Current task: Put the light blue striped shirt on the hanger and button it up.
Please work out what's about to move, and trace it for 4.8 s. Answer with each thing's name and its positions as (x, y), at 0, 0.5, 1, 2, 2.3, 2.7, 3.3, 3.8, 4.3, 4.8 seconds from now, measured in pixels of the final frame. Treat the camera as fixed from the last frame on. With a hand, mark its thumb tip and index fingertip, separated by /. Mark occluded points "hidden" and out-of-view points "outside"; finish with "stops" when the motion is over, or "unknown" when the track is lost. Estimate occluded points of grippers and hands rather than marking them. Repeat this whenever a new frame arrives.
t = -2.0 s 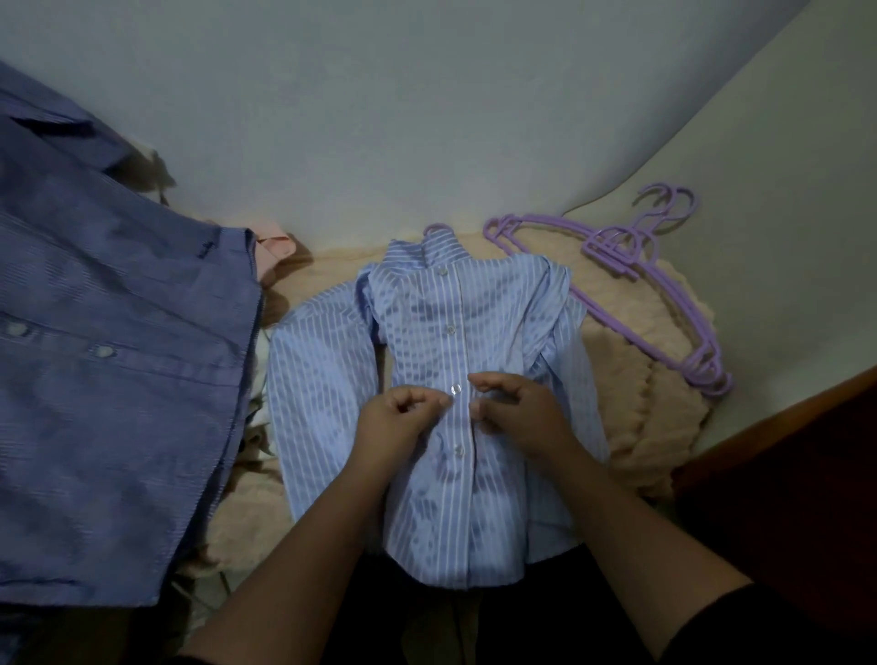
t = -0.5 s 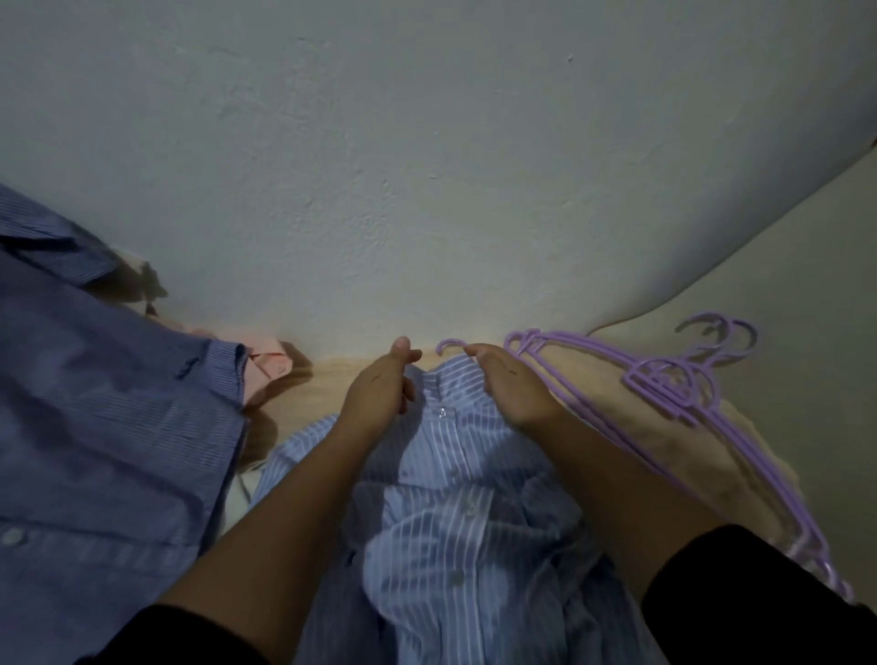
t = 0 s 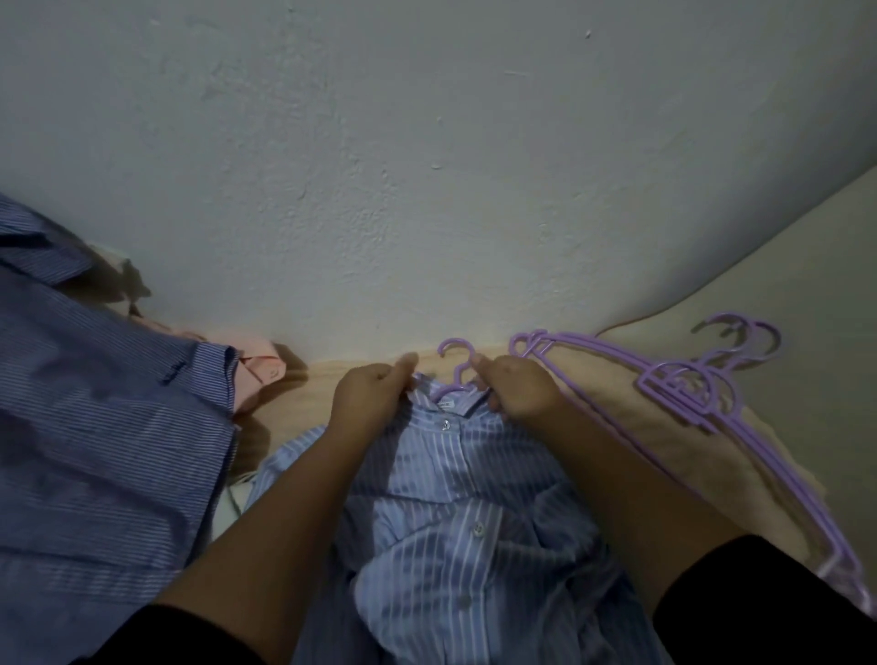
light blue striped shirt: (459, 535) (465, 605) outside (472, 654) (474, 646) (468, 622) (465, 584) (464, 554) (464, 540) (468, 518)
purple plastic hanger: (456, 384) (460, 407) (468, 437) (463, 441) (466, 447) (456, 415) (451, 387) (450, 398) (450, 398) (451, 390)
left hand: (411, 353)/(411, 397) (415, 448)/(417, 388) (434, 530)/(408, 427) (382, 501)/(416, 413) (384, 501)/(397, 425) (401, 479)/(387, 412) (380, 438)/(383, 416) (442, 438)/(405, 391) (442, 430)/(376, 373) (434, 422)/(388, 357)
right hand: (469, 355)/(480, 390) (520, 437)/(489, 408) (534, 472)/(505, 419) (521, 474)/(483, 417) (513, 473)/(500, 411) (511, 475)/(495, 459) (521, 442)/(517, 410) (473, 439)/(475, 398) (473, 393)/(477, 370) (443, 403)/(448, 350)

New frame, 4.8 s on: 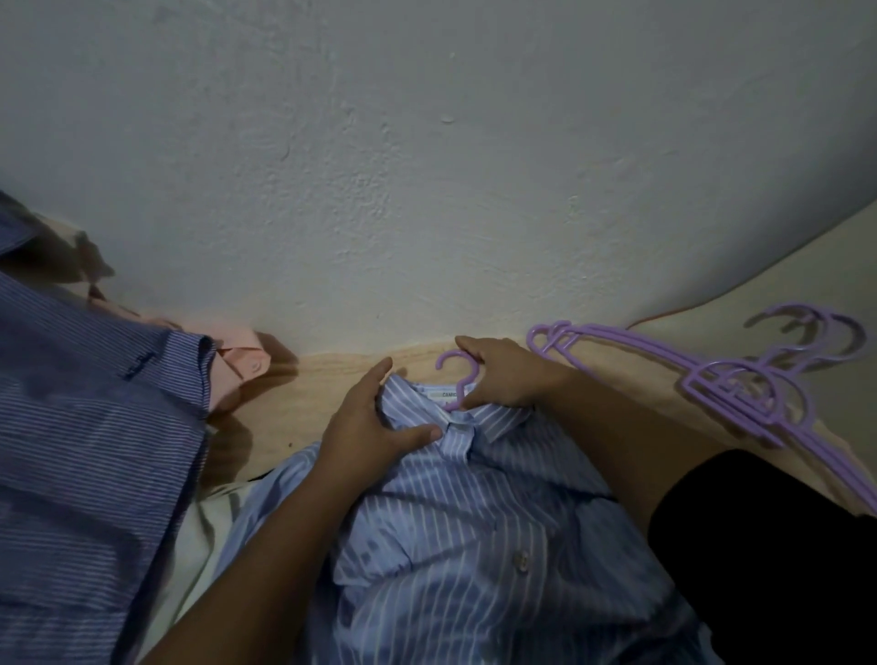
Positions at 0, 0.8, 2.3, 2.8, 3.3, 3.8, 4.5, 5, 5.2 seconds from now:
light blue striped shirt: (480, 542) outside hidden hidden hidden hidden hidden hidden hidden
purple plastic hanger: (460, 391) (670, 82) hidden hidden hidden hidden hidden hidden hidden
left hand: (441, 428)/(388, 352) (408, 159)/outside unknown

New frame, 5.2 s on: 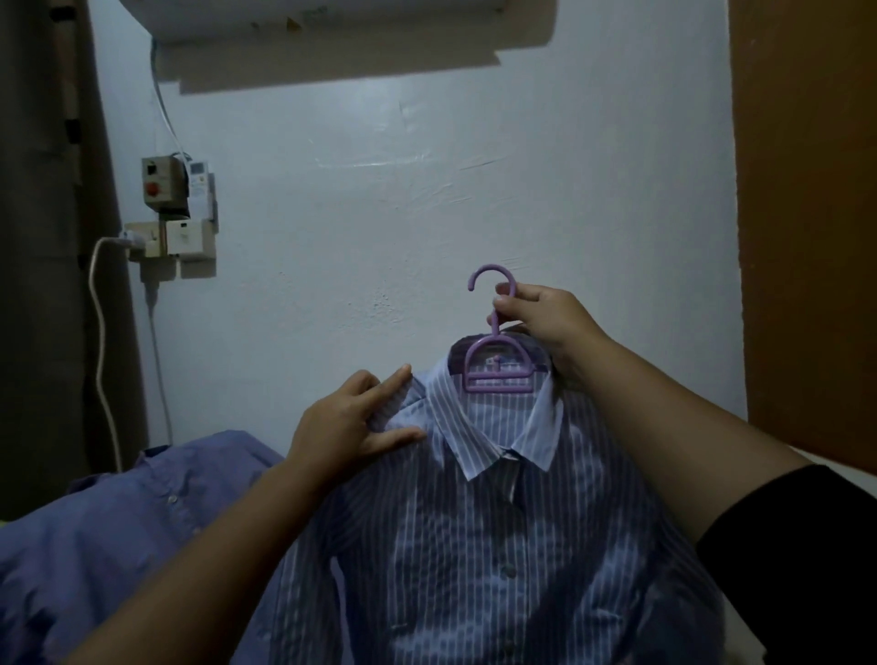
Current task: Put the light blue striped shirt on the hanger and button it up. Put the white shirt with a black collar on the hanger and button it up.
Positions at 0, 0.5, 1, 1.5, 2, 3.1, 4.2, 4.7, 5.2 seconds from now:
light blue striped shirt: (496, 535) (489, 535) (493, 537) (507, 527) (493, 509) (198, 546) (176, 584) (186, 588) (186, 588)
purple plastic hanger: (497, 361) (510, 381) (514, 369) (510, 358) (499, 339) (99, 384) hidden hidden hidden
left hand: (421, 424)/(404, 366) (372, 377)/(368, 410) (405, 377)/(414, 383) (408, 384)/(402, 361) (393, 434)/(392, 355) (64, 455)/outside (255, 524)/(230, 498) (395, 628)/(380, 586) outside
right hand: (496, 308)/(492, 296) (520, 323)/(513, 327) (523, 308)/(518, 312) (516, 295)/(509, 300) (502, 277)/(496, 281) (197, 436)/(224, 412) (295, 523)/(319, 492) (412, 624)/(430, 594) outside

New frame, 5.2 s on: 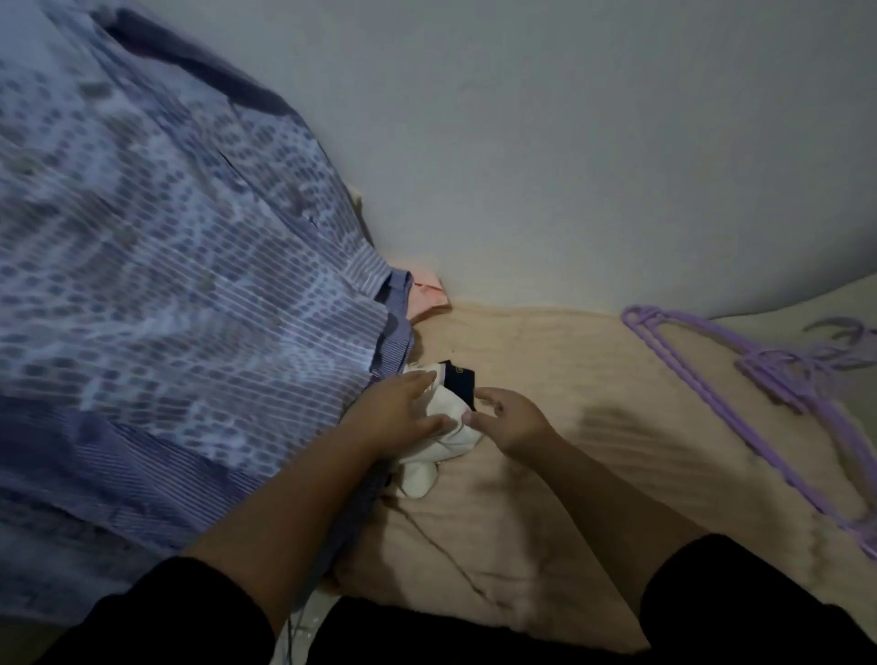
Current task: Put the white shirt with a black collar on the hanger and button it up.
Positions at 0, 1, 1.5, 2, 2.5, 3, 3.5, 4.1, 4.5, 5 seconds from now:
white shirt with black collar: (438, 425) (515, 444) (497, 455) (532, 468) (560, 472) (546, 482) (564, 462) (598, 461) (600, 445) (596, 446)
left hand: (453, 417)/(433, 368) (592, 469)/(558, 398) (486, 435)/(454, 371) (525, 449)/(490, 386) (580, 451)/(585, 453) (474, 406)/(457, 385) (533, 422)/(525, 394) (539, 452)/(524, 400) (500, 396)/(497, 382) (478, 391)/(500, 398)
right hand: (459, 414)/(473, 390) (673, 434)/(669, 439) (473, 428)/(489, 388) (607, 429)/(604, 422) (740, 462)/(740, 453) (498, 436)/(515, 389) (627, 451)/(625, 425) (629, 472)/(625, 409) (707, 388)/(705, 363) (700, 409)/(691, 391)

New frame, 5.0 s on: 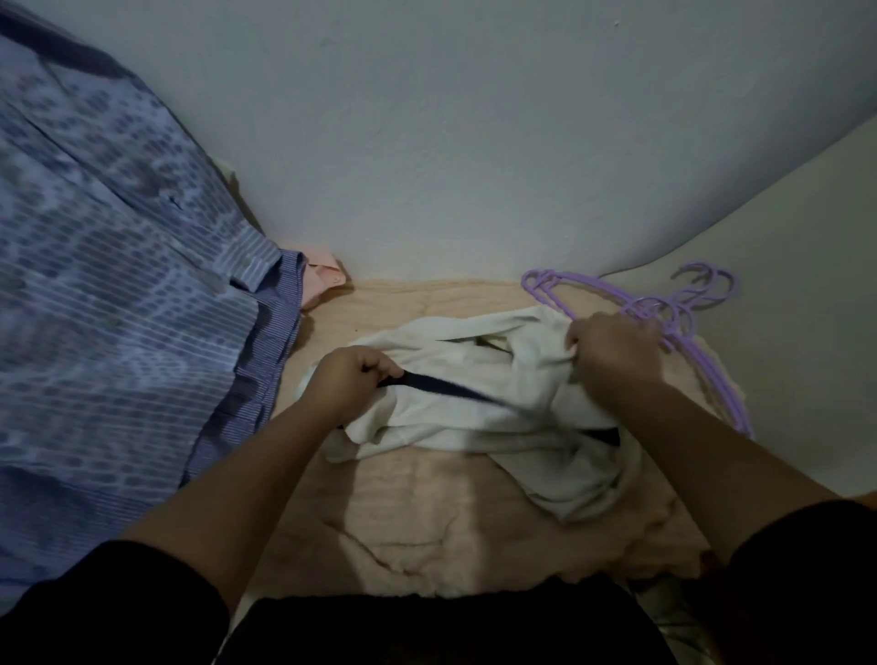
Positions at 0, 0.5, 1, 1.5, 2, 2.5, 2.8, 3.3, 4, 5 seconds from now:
white shirt with black collar: (486, 404) (491, 393) (489, 397) (499, 402) (484, 404) (479, 411) (479, 405) (479, 408) (549, 251) hidden
left hand: (375, 367)/(397, 371) (417, 392)/(399, 349) (424, 386)/(421, 344) (416, 387)/(440, 345) (379, 317)/(406, 307) (357, 347)/(373, 338) (350, 324)/(364, 319) (362, 356)/(375, 335) outside unknown
right hand: (580, 358)/(572, 342) (500, 419)/(501, 392) (509, 407)/(493, 364) (535, 367)/(519, 359) (554, 332)/(535, 337) (587, 375)/(573, 366) (596, 328)/(570, 325) (579, 367)/(567, 354) outside unknown

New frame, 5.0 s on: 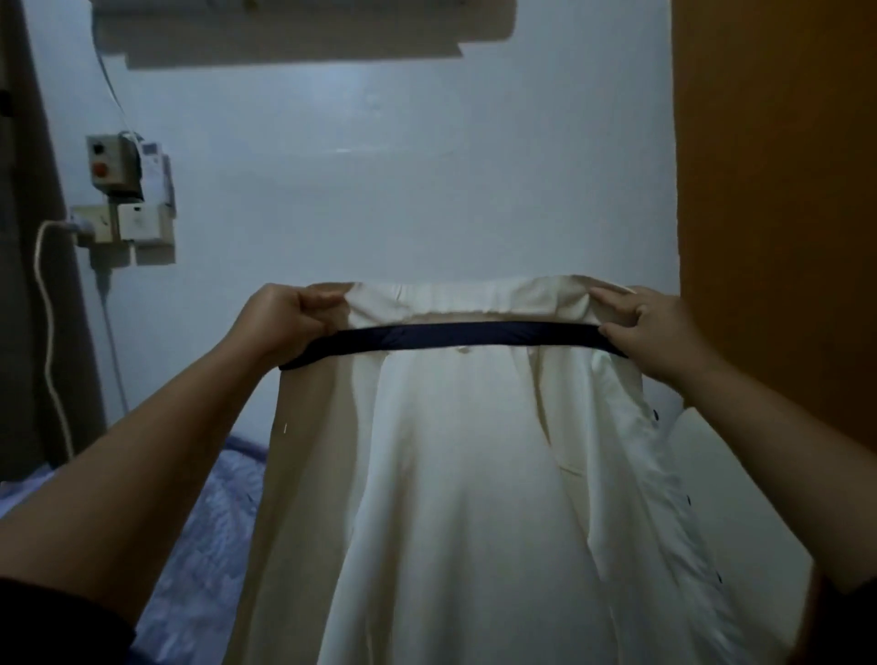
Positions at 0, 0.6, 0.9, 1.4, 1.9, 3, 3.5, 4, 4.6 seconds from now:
white shirt with black collar: (466, 487) (479, 660) outside outside outside outside outside outside outside
purple plastic hanger: (637, 605) (637, 605) (637, 605) (637, 605) (627, 608) (533, 629) (536, 660) (485, 648) (471, 662)
left hand: (324, 325)/(337, 295) (395, 556)/(397, 557) (403, 616)/(402, 632) (479, 657)/(474, 644) (494, 664)/(482, 641) (416, 662)/(422, 663) (382, 657)/(383, 655) (418, 608)/(418, 587) (480, 655)/(465, 611)
right hand: (601, 326)/(590, 287) (561, 571)/(553, 544) (543, 622)/(552, 598) (589, 628)/(598, 636) (623, 653)/(661, 656) outside/(574, 607) outside/(567, 616) outside/(525, 611) (528, 642)/(539, 631)

